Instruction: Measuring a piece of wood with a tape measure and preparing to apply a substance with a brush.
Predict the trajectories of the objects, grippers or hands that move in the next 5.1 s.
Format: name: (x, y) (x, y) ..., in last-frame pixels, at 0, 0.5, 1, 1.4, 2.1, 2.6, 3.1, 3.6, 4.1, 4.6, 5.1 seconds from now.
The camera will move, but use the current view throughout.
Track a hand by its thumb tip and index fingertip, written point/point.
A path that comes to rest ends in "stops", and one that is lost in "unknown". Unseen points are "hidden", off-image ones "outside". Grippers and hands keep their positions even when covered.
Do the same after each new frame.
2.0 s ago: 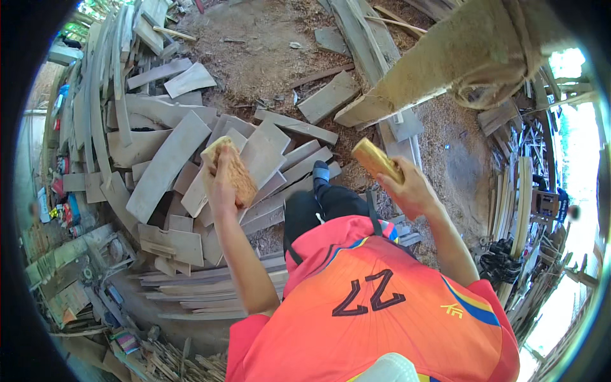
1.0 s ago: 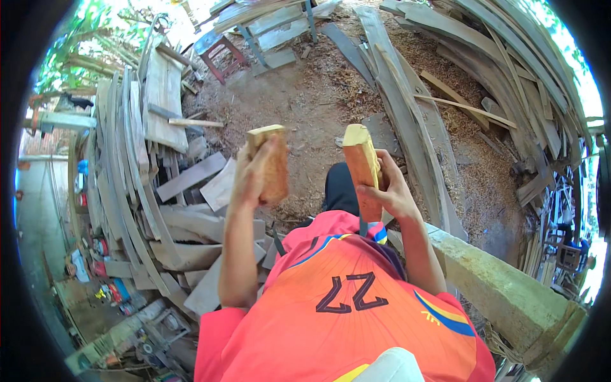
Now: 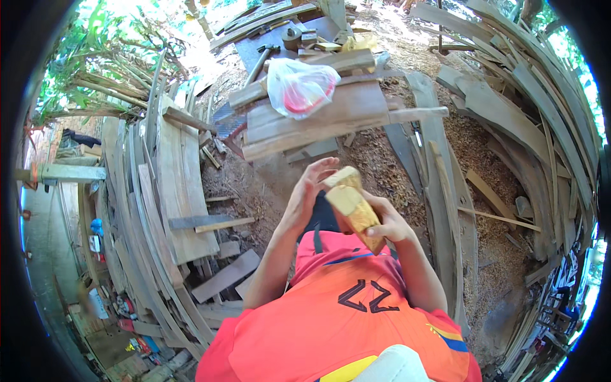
thin flat wood block: (343, 180) (324, 112) (348, 135) (340, 142) hidden hidden (339, 151) (346, 162) (345, 176) (333, 173) (340, 169)
thick long wood block: (357, 217) (331, 121) (353, 145) (346, 150) (339, 169) (333, 159) (344, 162) (354, 169) (348, 185) (336, 182) (329, 195)
white plastic bag with red contents: (301, 88) (301, 88) (301, 88) (301, 88) (309, 88) (313, 82) (307, 76) (340, 116) (341, 121) (334, 114) (334, 114)
left hand: (308, 173)/(328, 158) (245, 78)/(245, 81) (255, 85)/(254, 86) (275, 80)/(280, 69) (325, 103)/(333, 92) (335, 94)/(340, 84) (289, 94)/(299, 74) (261, 63)/(256, 58) (270, 54)/(265, 51) (264, 56)/(259, 49) (275, 37)/(278, 31)
right hand: (366, 234)/(349, 209) (323, 120)/(335, 119) (364, 134)/(356, 141) (355, 140)/(348, 146) (359, 147)/(352, 152) (352, 139)/(345, 143) (357, 145)/(350, 151) (367, 156)/(359, 159) (368, 169)/(362, 172) (352, 168)/(351, 167) (354, 179)/(351, 182)

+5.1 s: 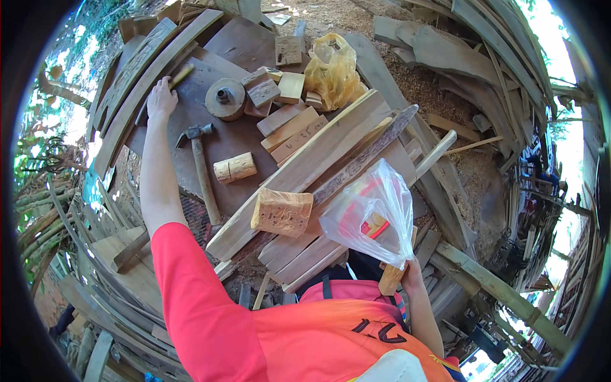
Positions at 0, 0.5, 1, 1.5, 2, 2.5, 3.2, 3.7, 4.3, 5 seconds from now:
thin flat wood block: (386, 246) (391, 240) (396, 233) (428, 238) (445, 256) (457, 286) (427, 253) (396, 283) (381, 302) (397, 331)
thick long wood block: (392, 275) (398, 258) (405, 243) (434, 245) (450, 263) (465, 287) (438, 262) (411, 283) (389, 312) (394, 340)
yellow-handled paintbrush: (176, 80) (164, 92) (255, 204) (422, 299) (457, 295) (460, 303) (413, 263) (379, 288) (370, 305) (400, 339)
chisel with dark handle: (143, 115) (143, 115) (143, 115) (143, 115) (143, 115) (143, 115) (143, 115) (163, 91) (192, 158) (443, 310)
left hand: (173, 91)/(170, 78) (162, 92)/(165, 86) (238, 185)/(241, 163) (404, 283)/(393, 253) (440, 288)/(432, 275) (442, 294)/(429, 295) (235, 222)/(240, 218) (163, 106)/(147, 99) (199, 157)/(195, 155) (433, 316)/(430, 302)
right hand: (407, 252)/(396, 246) (407, 249)/(396, 243) (415, 237)/(401, 232) (444, 240)/(430, 236) (465, 259)/(447, 247) (481, 285)/(464, 267) (462, 257)/(433, 236) (427, 283)/(400, 276) (406, 312)/(384, 300) (403, 342)/(398, 331)

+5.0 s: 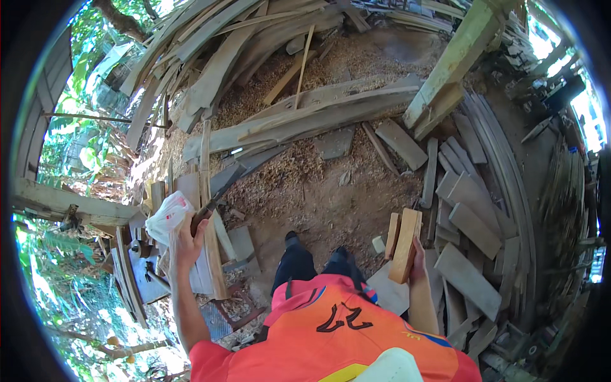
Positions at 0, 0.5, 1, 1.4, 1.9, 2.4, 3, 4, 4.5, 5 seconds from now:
thin flat wood block: (392, 236) (402, 215) (420, 224) (457, 230) (473, 214) (496, 202) (522, 234) (563, 185) (562, 177) (571, 160)
thick long wood block: (405, 245) (412, 228) (426, 236) (461, 242) (477, 226) (499, 213) (524, 242) (565, 191) (563, 179) (572, 164)
yellow-handled paintbrush: (379, 244) (388, 224) (406, 228) (445, 233) (466, 215) (491, 201) (517, 229) (561, 181) (557, 170) (569, 157)
chisel with dark handle: (212, 203) (248, 116) (355, 133) (424, 151) (428, 145) (459, 120) (481, 139) (540, 119) (557, 119) (552, 112)
left hand: (203, 218)/(197, 215) (235, 132)/(229, 131) (343, 149)/(330, 139) (406, 162)/(393, 153) (416, 154)/(402, 148) (451, 127)/(439, 122) (471, 145)/(462, 138) (536, 120)/(532, 119) (551, 120)/(547, 118) (550, 111)/(547, 109)
right hand: (414, 236)/(398, 234) (427, 220)/(412, 215) (443, 232)/(429, 227) (475, 239)/(461, 233) (487, 224)/(475, 220) (509, 213)/(497, 210) (534, 241)/(523, 244) (570, 191)/(563, 192) (569, 183)/(563, 183) (575, 163)/(570, 164)

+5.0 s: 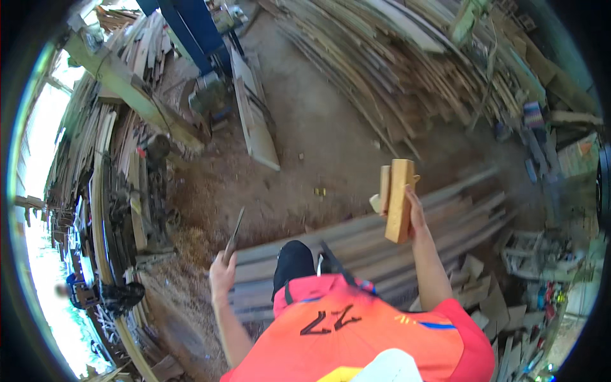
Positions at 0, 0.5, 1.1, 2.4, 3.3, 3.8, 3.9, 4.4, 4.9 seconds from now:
thin flat wood block: (385, 189) (362, 110) (341, 28) hidden hidden hidden hidden hidden hidden
thick long wood block: (400, 201) (369, 113) (346, 28) outside outside outside outside outside outside
yellow-handled paintbrush: (377, 202) (382, 106) (351, 20) outside hidden hidden hidden hidden hidden
chisel with dark handle: (234, 239) (257, 78) (273, 33) outside outside outside outside outside outside
left hand: (234, 254)/(230, 259) (252, 91)/(246, 96) (269, 39)/(263, 44) outside outside outside outside outside outside
right hand: (406, 190)/(394, 189) (369, 103)/(370, 108) (341, 22)/(347, 25) outside outside outside outside outside outside

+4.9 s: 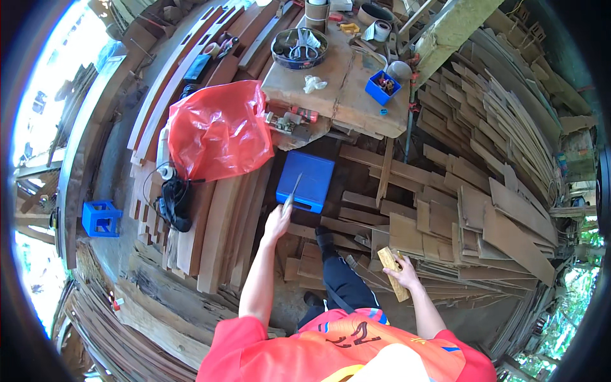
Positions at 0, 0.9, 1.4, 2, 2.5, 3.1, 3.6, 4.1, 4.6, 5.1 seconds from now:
thin flat wood block: hidden hidden (258, 327) (234, 381) (196, 365) (205, 381) outside outside outside outside
thick long wood block: (393, 273) (385, 227) (264, 319) (226, 373) (191, 359) (198, 375) outside outside outside outside
yellow-handled paintbrush: hidden (378, 208) (242, 305) outside outside outside outside outside hidden hidden
chisel with dark handle: (290, 198) (342, 85) hidden hidden hidden hidden hidden hidden hidden hidden
left hand: (290, 205)/(285, 213) (271, 299)/(272, 305) (265, 328)/(246, 313) (237, 380)/(243, 375) outside outside outside outside outside outside
right hand: (384, 273)/(396, 257) (374, 230)/(377, 211) (261, 324)/(254, 310) (220, 380)/(224, 370) (188, 368)/(192, 359) outside/(204, 377) outside outside outside outside

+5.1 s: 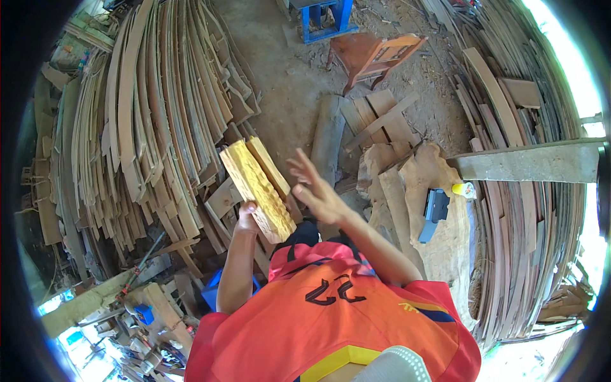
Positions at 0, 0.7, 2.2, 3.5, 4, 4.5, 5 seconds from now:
thin flat wood block: (270, 170) (272, 60) outside hidden hidden hidden hidden
thick long wood block: (257, 192) (259, 71) (311, 5) hidden hidden hidden hidden
yellow-handled paintbrush: hidden hidden outside (379, 112) (381, 235) (397, 264) (400, 247)
round sanding disc pad: hidden outside outside (360, 195) (367, 262) (451, 324) (437, 273)
left hand: (250, 207)/(277, 185) (247, 75)/(271, 64) (312, 6)/(303, 0) (374, 111)/(372, 109) (380, 233)/(373, 230) (395, 264)/(389, 260) (399, 253)/(392, 247)
right hand: (296, 193)/(304, 151) (404, 167)/(401, 175) outside/(340, 0) (319, 202)/(325, 204) (324, 262)/(334, 258) (380, 270)/(385, 265) (412, 253)/(410, 244)

